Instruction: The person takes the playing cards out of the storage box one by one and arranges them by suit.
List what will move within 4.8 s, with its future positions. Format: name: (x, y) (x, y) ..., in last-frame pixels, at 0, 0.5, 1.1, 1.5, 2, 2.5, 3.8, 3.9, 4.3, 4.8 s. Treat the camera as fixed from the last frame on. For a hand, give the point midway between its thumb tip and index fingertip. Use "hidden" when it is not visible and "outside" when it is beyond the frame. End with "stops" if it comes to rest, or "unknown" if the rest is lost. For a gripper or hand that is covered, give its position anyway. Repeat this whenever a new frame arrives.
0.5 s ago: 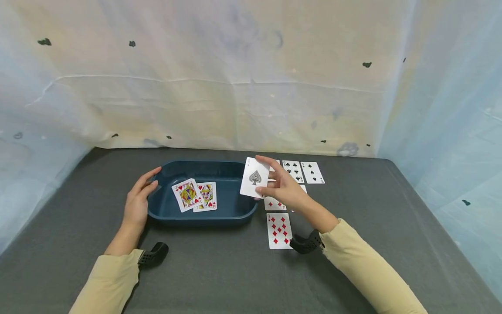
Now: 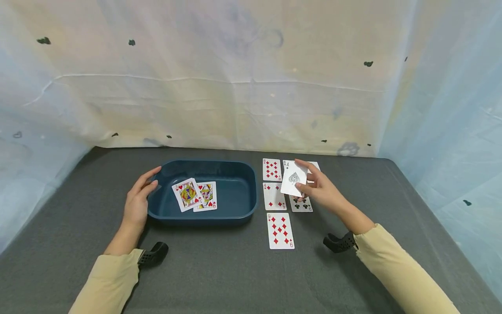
ace of spades card: (294, 178) (318, 191) (322, 198) stops
right hand: (292, 174) (319, 185) (321, 196) (319, 196) (312, 185) (275, 169) (201, 187) (202, 190) (205, 196) unknown

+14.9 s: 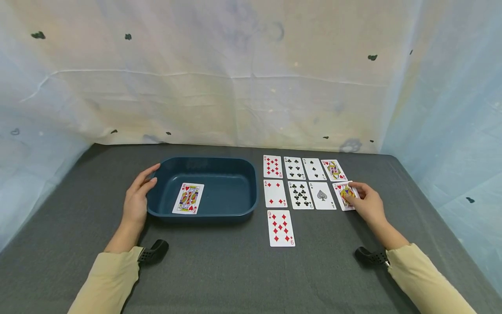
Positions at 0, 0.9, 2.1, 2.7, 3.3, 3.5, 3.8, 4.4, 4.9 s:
right hand: (345, 190) (334, 183) (241, 177) (199, 180) (191, 190) (189, 195) (191, 197) (193, 196) (193, 181)

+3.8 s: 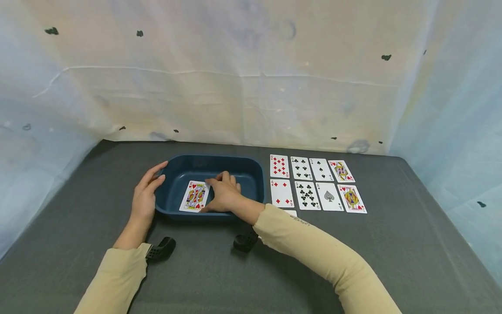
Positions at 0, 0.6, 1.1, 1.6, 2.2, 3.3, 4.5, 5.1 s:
king of hearts card: (195, 196) (197, 195) (198, 189) (207, 179) (249, 176) (322, 207) (366, 233) hidden
right hand: (198, 195) (200, 194) (201, 179) (214, 170) (255, 168) (325, 198) (364, 223) unknown

